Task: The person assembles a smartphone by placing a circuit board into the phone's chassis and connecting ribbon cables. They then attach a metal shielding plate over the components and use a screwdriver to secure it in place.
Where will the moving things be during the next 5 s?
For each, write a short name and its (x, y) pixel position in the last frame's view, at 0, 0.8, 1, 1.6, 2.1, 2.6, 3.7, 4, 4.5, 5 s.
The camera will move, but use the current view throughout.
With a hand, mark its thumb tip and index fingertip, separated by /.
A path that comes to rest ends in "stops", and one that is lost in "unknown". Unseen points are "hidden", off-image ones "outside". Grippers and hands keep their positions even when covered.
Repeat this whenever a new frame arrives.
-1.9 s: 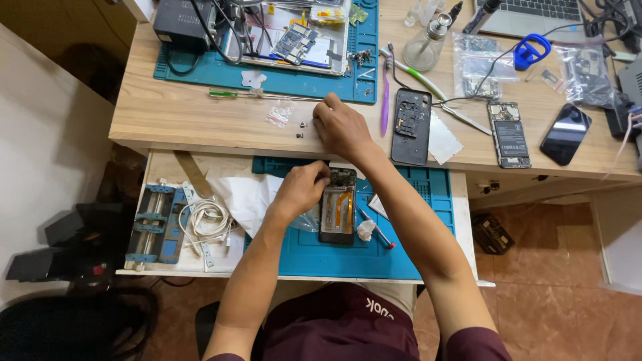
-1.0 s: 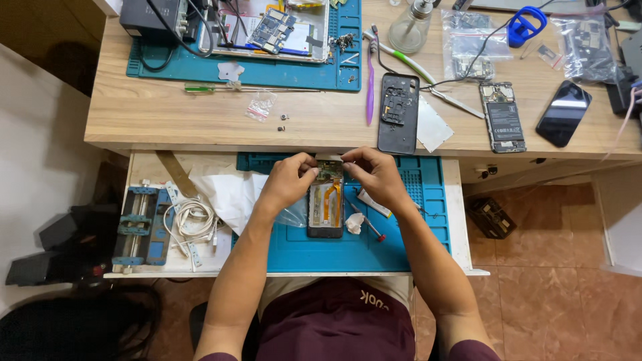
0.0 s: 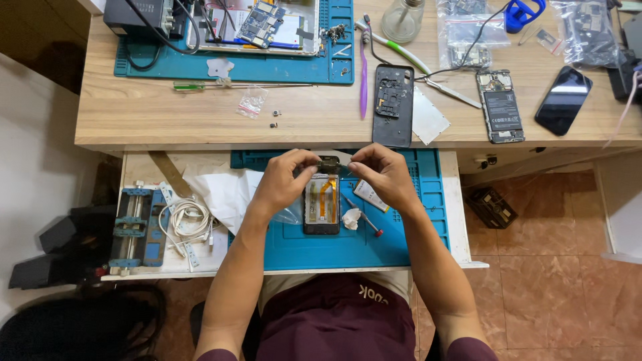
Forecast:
green phone circuit board: (328, 164) (335, 208) (334, 212) (336, 212) (336, 210) (333, 212) (333, 211) (333, 212) stops
left hand: (314, 168)/(321, 162) (322, 216)/(325, 209) (323, 218)/(319, 208) (326, 218)/(320, 215) (329, 219)/(323, 207) (330, 220)/(323, 208) (330, 218)/(324, 210) (332, 220)/(324, 211) stops
right hand: (350, 166)/(350, 159) (345, 223)/(352, 220) (341, 226)/(346, 224) (338, 224)/(344, 222) (335, 225)/(340, 222) (333, 225)/(338, 224) (336, 225)/(336, 220) (336, 225)/(337, 221) (338, 226)/(341, 222) (344, 218)/(344, 210)

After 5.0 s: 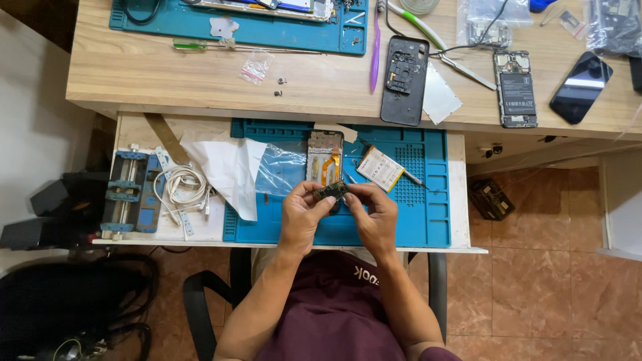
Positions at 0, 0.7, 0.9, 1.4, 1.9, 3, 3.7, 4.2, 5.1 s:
green phone circuit board: (332, 191) (331, 191) (333, 187) (329, 191) (330, 193) (334, 148) (335, 149) (334, 157) (331, 194)
tiny black and silver camera module: (282, 80) (282, 80) (282, 80) (282, 80) (282, 80) (282, 81) (295, 124) (305, 149) (318, 198)
left hand: (334, 198)/(325, 188) (336, 198)/(323, 180) (335, 196)/(322, 177) (335, 196)/(317, 173) (332, 196)/(316, 174) (279, 82)/(282, 79) (294, 125)/(294, 124) (301, 151)/(303, 145) (315, 197)/(317, 193)
right hand: (347, 192)/(347, 184) (346, 192)/(346, 184) (347, 191)/(348, 182) (346, 194)/(346, 186) (350, 190)/(340, 186) (342, 156)/(340, 150) (345, 157)/(342, 140) (342, 162)/(339, 145) (349, 193)/(346, 195)

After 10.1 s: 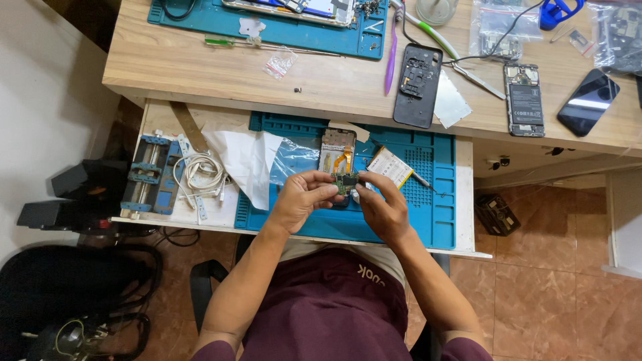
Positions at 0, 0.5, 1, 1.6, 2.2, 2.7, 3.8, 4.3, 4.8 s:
green phone circuit board: (346, 183) (345, 182) (345, 183) (344, 181) (348, 180) (346, 180) (347, 178) (349, 175) (350, 165)
right hand: (361, 187)/(354, 190) (359, 188)/(353, 190) (359, 188)/(354, 190) (360, 188)/(354, 189) (361, 184)/(355, 185) (359, 185)/(353, 185) (362, 183)/(355, 184) (364, 179)/(359, 177) (363, 171)/(362, 166)

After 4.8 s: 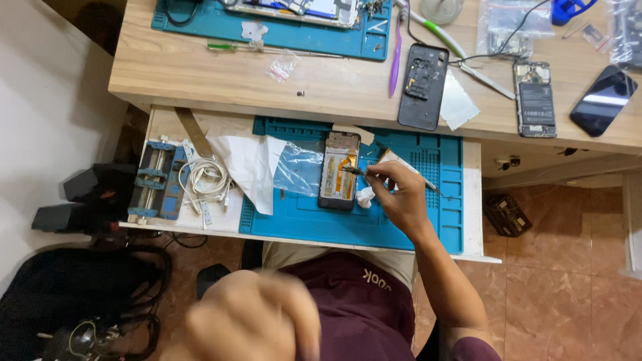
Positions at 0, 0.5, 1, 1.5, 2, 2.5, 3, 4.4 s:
tiny black camera module: (300, 93) (300, 93) (320, 128) (341, 164) stops
left hand: (292, 314)/(289, 336) (299, 102)/(294, 91) (302, 99)/(301, 100) (336, 166)/(340, 162) (337, 167)/(340, 161) (342, 168)/(344, 163) stops
right hand: (368, 177)/(366, 172) (369, 169)/(366, 156) (371, 165)/(370, 152) (368, 168)/(367, 155) stops

